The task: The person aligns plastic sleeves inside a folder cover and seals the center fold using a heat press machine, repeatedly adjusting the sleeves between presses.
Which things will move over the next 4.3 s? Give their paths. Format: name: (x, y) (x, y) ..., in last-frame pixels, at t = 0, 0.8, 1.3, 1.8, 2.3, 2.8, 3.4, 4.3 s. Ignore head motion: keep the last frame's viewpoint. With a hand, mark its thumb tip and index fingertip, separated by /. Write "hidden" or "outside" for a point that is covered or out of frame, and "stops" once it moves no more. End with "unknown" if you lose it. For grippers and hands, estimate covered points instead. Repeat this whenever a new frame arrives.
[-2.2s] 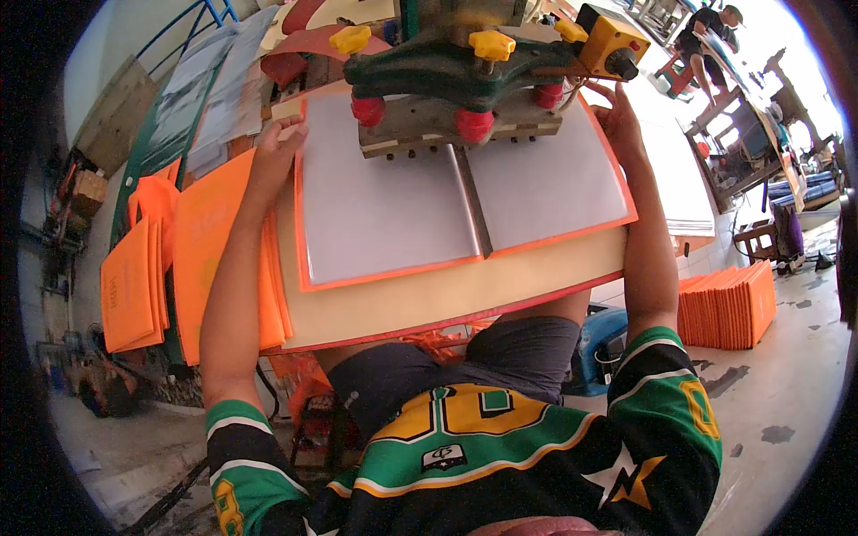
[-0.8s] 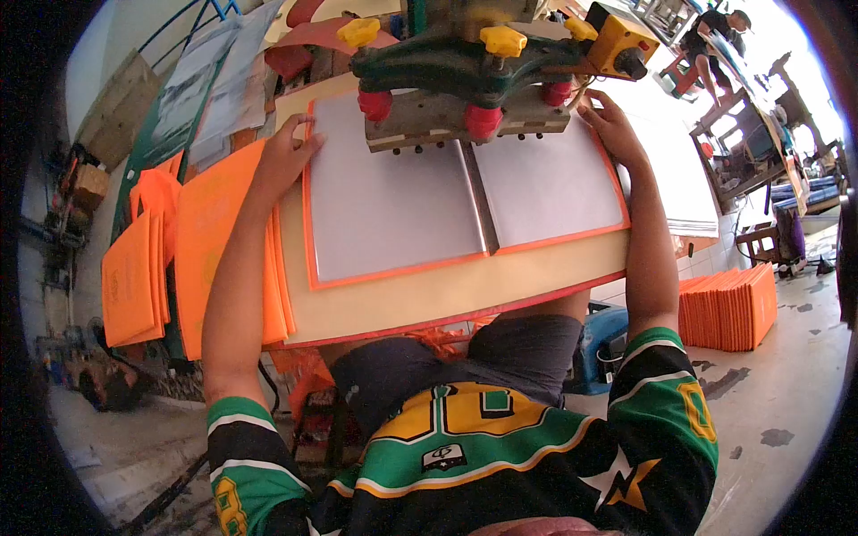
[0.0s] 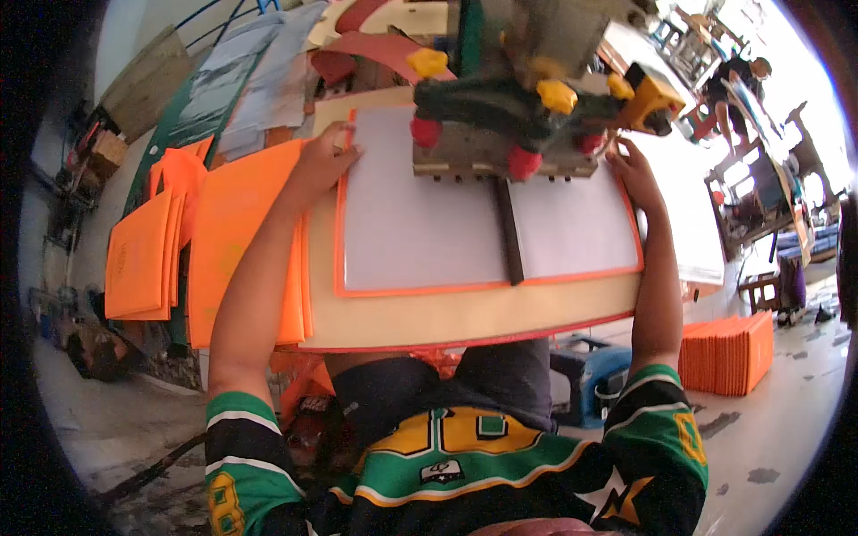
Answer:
orange folder with clear plastic sleeves: (503, 214) (497, 196) stops

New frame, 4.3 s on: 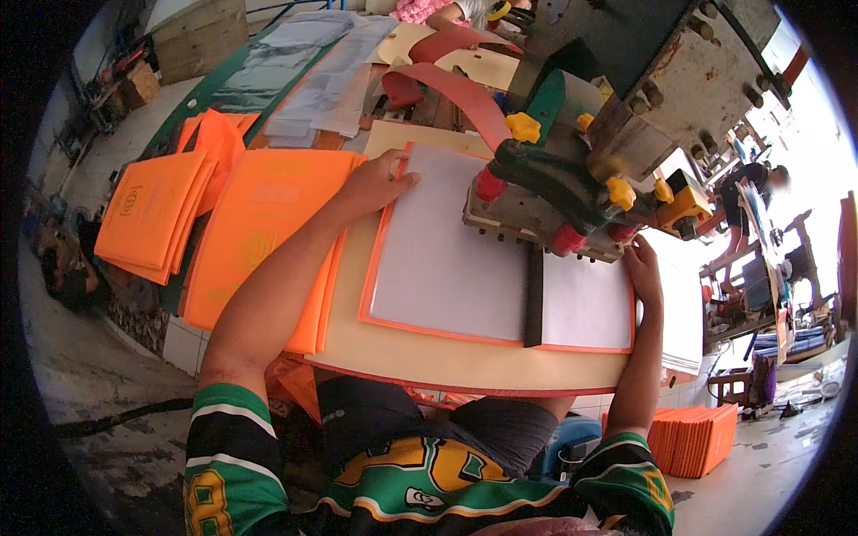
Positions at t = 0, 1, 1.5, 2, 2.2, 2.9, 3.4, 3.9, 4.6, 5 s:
left hand: (419, 180)/(407, 161) (416, 178)/(405, 183) (420, 174)/(404, 164) (414, 178)/(403, 175) (416, 179)/(404, 174) (420, 179)/(407, 166) (419, 174)/(415, 180) (418, 182)/(401, 193) (417, 188)/(391, 197) (415, 187)/(393, 198)

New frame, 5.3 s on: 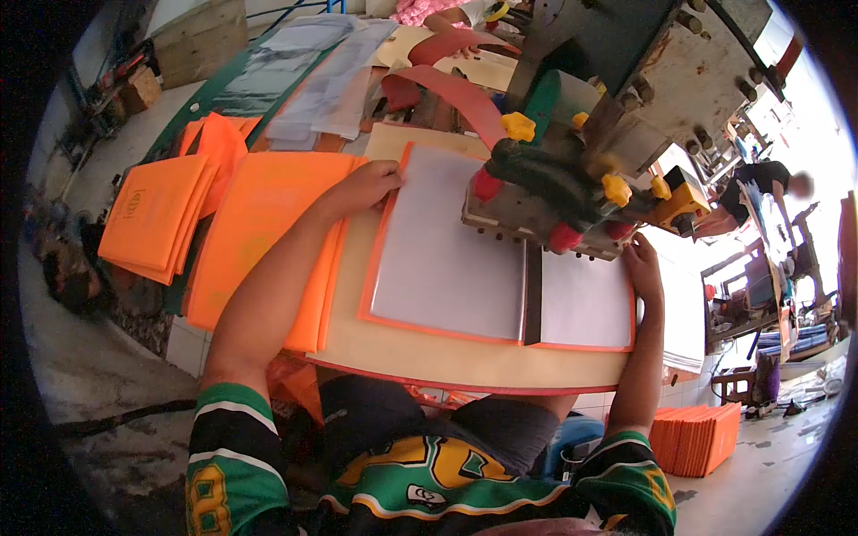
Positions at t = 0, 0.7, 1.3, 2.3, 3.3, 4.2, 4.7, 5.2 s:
left hand: (410, 178)/(400, 191) (415, 180)/(407, 177) (409, 191)/(419, 161) (410, 188)/(409, 161) (416, 191)/(393, 202) (415, 193)/(391, 199) (415, 189)/(390, 198) (419, 190)/(397, 202)

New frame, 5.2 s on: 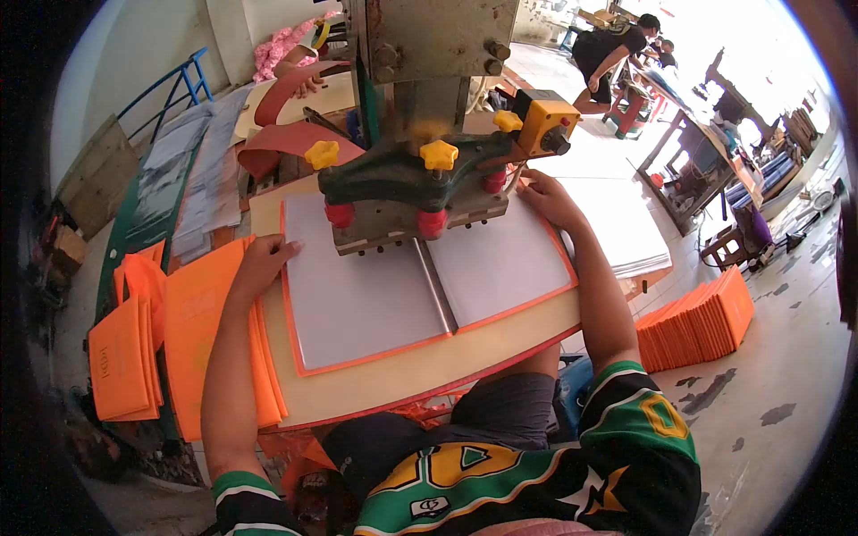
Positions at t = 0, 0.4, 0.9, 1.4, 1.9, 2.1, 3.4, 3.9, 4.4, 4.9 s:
left hand: (299, 243)/(288, 262) (298, 243)/(284, 261) (299, 243)/(283, 262) (298, 243)/(283, 261) (298, 244)/(282, 262) (297, 244)/(281, 262) (297, 248)/(290, 212) (292, 246)/(289, 217) (292, 246)/(290, 211) (292, 248)/(293, 219)

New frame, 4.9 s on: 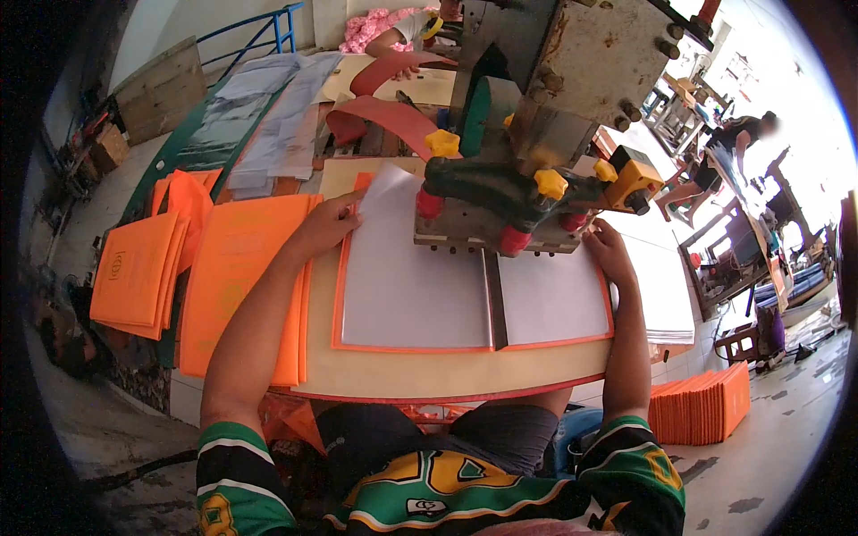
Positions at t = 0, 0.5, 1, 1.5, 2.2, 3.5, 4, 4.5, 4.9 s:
left hand: (361, 221)/(369, 193) (362, 218)/(357, 185) (361, 219)/(367, 188) (361, 218)/(365, 185) (362, 219)/(360, 190) (356, 206)/(355, 220) (357, 206)/(356, 221) (359, 205)/(358, 218) (363, 213)/(357, 206)

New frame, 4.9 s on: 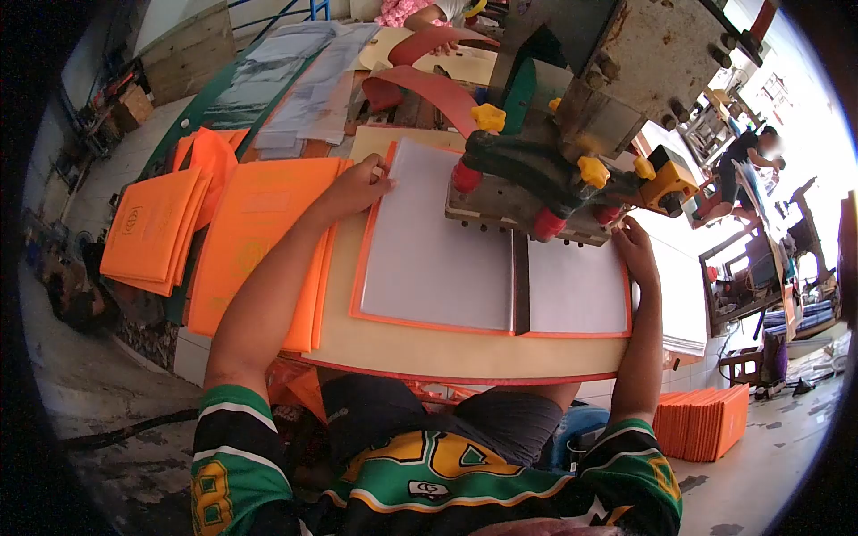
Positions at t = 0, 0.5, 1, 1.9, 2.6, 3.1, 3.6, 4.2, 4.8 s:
left hand: (394, 182)/(388, 174) (395, 186)/(389, 153) (390, 195)/(402, 172) (397, 187)/(407, 179) (398, 187)/(406, 180) (396, 179)/(400, 168) (391, 165)/(386, 155) (387, 156)/(384, 145) (384, 157)/(384, 146)
right hand: (615, 228)/(614, 213) (616, 228)/(612, 221) (611, 229)/(611, 218) (615, 226)/(614, 215) (615, 227)/(615, 217) (623, 223)/(621, 212) (630, 226)/(630, 208) (638, 233)/(635, 206) (628, 222)/(629, 205)

